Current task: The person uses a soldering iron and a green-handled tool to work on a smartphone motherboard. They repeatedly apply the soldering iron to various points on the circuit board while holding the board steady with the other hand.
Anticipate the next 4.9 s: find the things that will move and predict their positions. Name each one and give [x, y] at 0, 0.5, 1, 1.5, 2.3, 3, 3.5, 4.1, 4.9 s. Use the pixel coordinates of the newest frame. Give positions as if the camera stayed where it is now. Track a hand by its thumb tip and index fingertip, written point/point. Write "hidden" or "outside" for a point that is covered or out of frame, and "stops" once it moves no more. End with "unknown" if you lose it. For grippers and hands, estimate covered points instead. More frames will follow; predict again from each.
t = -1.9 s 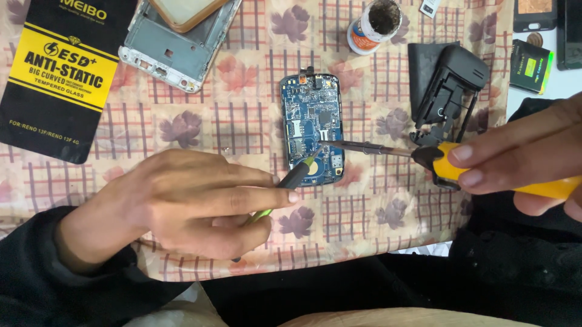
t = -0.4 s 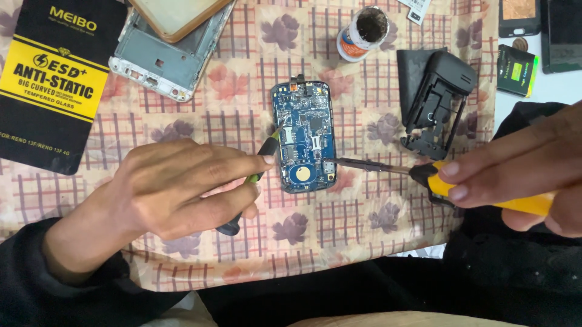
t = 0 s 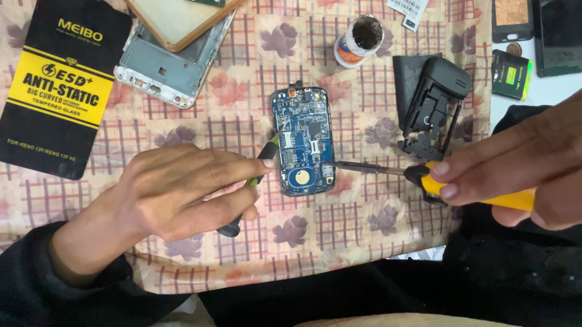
yellow soldering iron: [436, 180] [439, 185] [442, 191] [444, 195] [452, 154] [440, 159] [451, 151] [447, 154] [452, 121]
green and black screwdriver: [256, 176] [268, 180] [239, 160] [237, 153] [246, 156] [241, 157] [240, 158] [195, 118] [222, 132]
left hand: [257, 206]/[246, 189] [249, 201]/[252, 211] [199, 191]/[205, 179] [234, 182]/[227, 161] [253, 185]/[241, 162] [249, 181]/[235, 158] [250, 185]/[238, 161] [113, 107]/[143, 108] [214, 137]/[205, 119]
right hand: [513, 231]/[549, 201] [501, 235]/[549, 212] [512, 234]/[556, 216] [500, 227]/[534, 220] [513, 205]/[492, 196] [493, 221]/[535, 212] [520, 215]/[550, 202] [506, 213]/[539, 201] [511, 186]/[536, 173]

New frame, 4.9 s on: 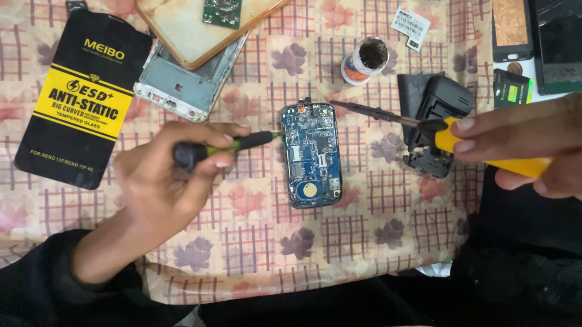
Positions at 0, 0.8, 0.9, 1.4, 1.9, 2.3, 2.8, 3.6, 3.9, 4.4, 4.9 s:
yellow soldering iron: [448, 135] [434, 147] [434, 149] [425, 151] [430, 163] [427, 170] [432, 161] [415, 160] [405, 160] [399, 164] [398, 164]
green and black screwdriver: [233, 145] [240, 160] [241, 161] [239, 161] [248, 167] [248, 171] [250, 173] stops
left hand: [225, 150]/[217, 134] [245, 171]/[229, 155] [248, 175]/[230, 158] [248, 173]/[230, 156] [258, 183]/[237, 164] [259, 188]/[241, 169] [260, 193]/[248, 171] [263, 189]/[253, 170] stops
right hand: [508, 197]/[530, 183] [477, 195]/[526, 177] [469, 185]/[501, 172] [480, 198]/[501, 202] [469, 215]/[441, 193] [467, 204]/[439, 202] [488, 210]/[514, 206] [476, 202]/[436, 193] [466, 194]/[434, 197] [470, 217]/[455, 217] [471, 226]/[457, 219]

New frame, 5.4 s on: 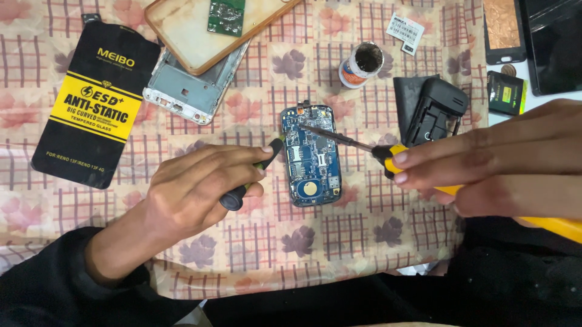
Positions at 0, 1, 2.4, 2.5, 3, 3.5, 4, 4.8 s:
yellow soldering iron: [398, 160] [413, 172] [490, 140] [461, 138] [440, 144] [435, 143] stops
left hand: [266, 187]/[254, 168] [266, 193]/[255, 177] stops
right hand: [450, 213]/[419, 209] [450, 220]/[458, 221] [504, 181]/[506, 162] [499, 176]/[498, 155] [478, 184]/[510, 171] [485, 179]/[514, 166] [491, 184]/[520, 168] [469, 186]/[506, 169]

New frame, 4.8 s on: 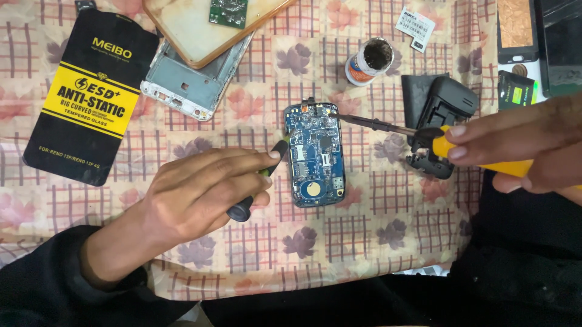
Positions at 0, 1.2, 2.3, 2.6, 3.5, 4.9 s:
yellow soldering iron: [445, 143] [437, 148] [434, 151] [429, 152] [428, 157] [429, 188]
green and black screwdriver: [263, 176] [262, 178] [260, 177] [259, 175] [262, 176] [260, 164]
left hand: [273, 195]/[260, 176] [272, 198]/[257, 179] [272, 195]/[258, 178] [270, 195]/[256, 178] [274, 196]/[259, 179] [272, 181]/[257, 164]
right hand: [480, 189]/[521, 173] [492, 190]/[526, 174] [484, 190]/[513, 184] [475, 182]/[468, 180] [479, 201]/[506, 194] [474, 224]/[458, 222]

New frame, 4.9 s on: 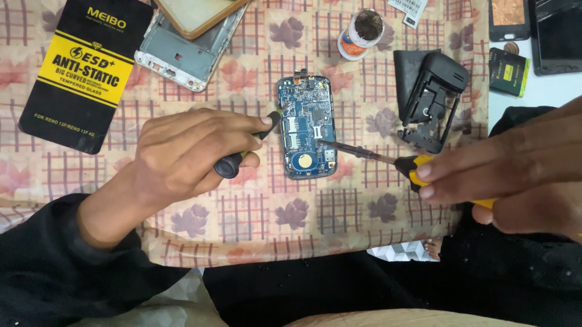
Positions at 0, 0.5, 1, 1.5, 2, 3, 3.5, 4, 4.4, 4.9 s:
yellow soldering iron: [423, 172] [421, 176] [420, 170] [436, 187] [433, 201] [457, 196] [456, 187] [444, 179] [437, 159] [416, 150]
green and black screwdriver: [253, 142] [254, 144] [254, 144] [256, 143] [255, 145] [249, 149] [248, 158] [243, 149] [245, 151] [247, 153]
left hand: [264, 159]/[250, 141] [268, 160]/[251, 146] [267, 162]/[250, 146] [267, 160]/[250, 145] [268, 158]/[248, 145] [259, 168]/[248, 149] [255, 183]/[243, 155] [252, 171]/[239, 147] [258, 175]/[242, 150] [258, 176]/[243, 154]
right hand: [465, 208]/[450, 205] [456, 224]/[493, 225] [470, 211]/[505, 203] [484, 227]/[547, 215] [483, 249]/[535, 237] [509, 243]/[567, 239] [508, 240]/[552, 236] [490, 232]/[543, 232] [467, 221]/[444, 197] [458, 197]/[427, 180]

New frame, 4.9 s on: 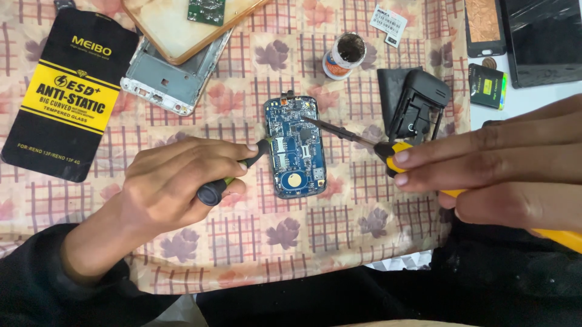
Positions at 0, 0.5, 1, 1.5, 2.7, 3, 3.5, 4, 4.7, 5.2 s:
yellow soldering iron: [401, 158] [388, 160] [388, 168] [388, 167] [390, 153] [389, 154] [389, 155] [390, 157] [387, 156] [393, 159]
green and black screwdriver: [239, 168] [243, 173] [275, 206] [263, 204] [264, 208] [265, 207] [266, 206] [266, 207] [264, 206] [262, 204]
left hand: [251, 190]/[236, 169] [253, 190]/[239, 174] [257, 248]/[247, 256] [258, 229]/[251, 217] [261, 228]/[254, 217] [263, 225]/[253, 216] [262, 225]/[255, 216] [263, 229]/[256, 218] [262, 226]/[255, 217] [262, 224]/[257, 215]
right hand: [444, 201]/[413, 186] [442, 217]/[436, 211] [448, 224]/[444, 213] [446, 221]/[443, 211] [453, 211]/[448, 197] [450, 209]/[445, 198] [446, 211]/[445, 198] [440, 209]/[443, 199] [454, 211]/[440, 196] [436, 205]/[427, 197]

